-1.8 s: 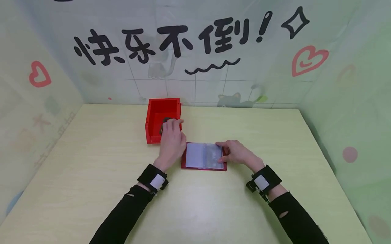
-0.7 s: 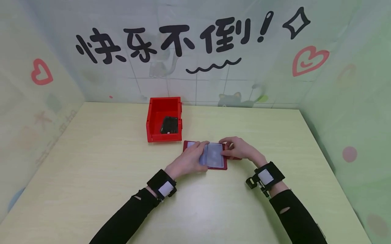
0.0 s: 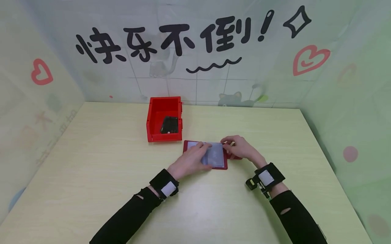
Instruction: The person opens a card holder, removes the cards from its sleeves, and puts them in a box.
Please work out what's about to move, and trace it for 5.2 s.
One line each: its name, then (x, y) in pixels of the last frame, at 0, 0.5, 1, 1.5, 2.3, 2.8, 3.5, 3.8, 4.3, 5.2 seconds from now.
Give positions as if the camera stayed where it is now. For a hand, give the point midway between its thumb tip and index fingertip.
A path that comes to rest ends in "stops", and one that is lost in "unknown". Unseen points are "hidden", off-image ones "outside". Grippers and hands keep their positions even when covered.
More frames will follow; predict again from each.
black VIP card: hidden (216, 156) (216, 156) (216, 156) (216, 156) (216, 156) (216, 156) (215, 156) (211, 155) (199, 152)
left hand: (209, 156) (205, 147) (196, 148) (204, 149) (205, 144) (205, 144) (204, 147) (204, 149) (202, 149) (197, 145)
right hand: (218, 144) (212, 138) (210, 149) (211, 150) stops

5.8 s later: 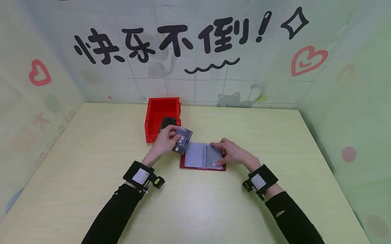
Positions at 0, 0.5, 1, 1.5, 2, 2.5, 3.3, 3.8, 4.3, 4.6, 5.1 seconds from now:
black VIP card: (182, 140) (166, 125) (166, 120) (170, 124) stops
left hand: (179, 132) (161, 119) (163, 118) (168, 125) (170, 129) (186, 134) (205, 155) (195, 142) (197, 146) (202, 150) (202, 147)

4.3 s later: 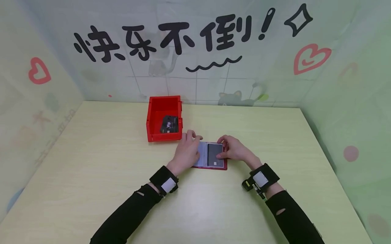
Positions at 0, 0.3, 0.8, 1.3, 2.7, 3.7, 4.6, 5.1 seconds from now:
plain black chip card: (216, 155) (216, 155) (216, 155) (216, 155) (215, 155) (211, 154) (198, 151) (195, 149)

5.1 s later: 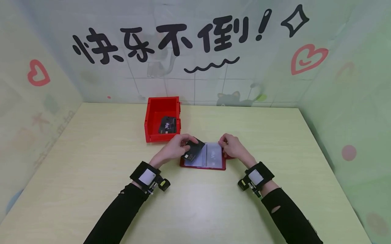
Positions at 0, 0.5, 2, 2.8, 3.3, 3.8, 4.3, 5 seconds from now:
plain black chip card: (193, 150) (170, 128) (169, 124) stops
left hand: (190, 143) (167, 122) (170, 128) (194, 146) (194, 145) (190, 143) (192, 151) (199, 148)
right hand: (216, 143) (216, 143) (216, 143) (216, 141) (200, 144) (202, 146) (208, 148) (209, 149)

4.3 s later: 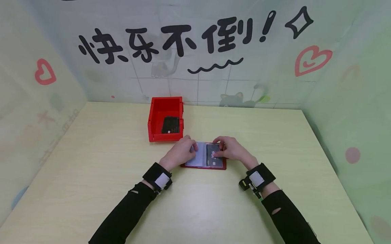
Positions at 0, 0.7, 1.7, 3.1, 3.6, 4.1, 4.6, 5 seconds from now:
black VIP card: (214, 155) (214, 155) (214, 155) (215, 156) (211, 156) (200, 152) (186, 142) (177, 133)
left hand: (195, 151) (202, 148) (205, 143) (205, 149) (202, 148) (195, 143) (183, 135) (172, 125)

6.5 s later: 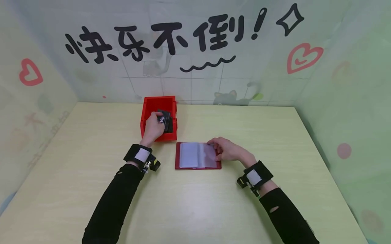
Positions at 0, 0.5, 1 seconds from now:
left hand: (160, 119) (164, 124) (166, 129)

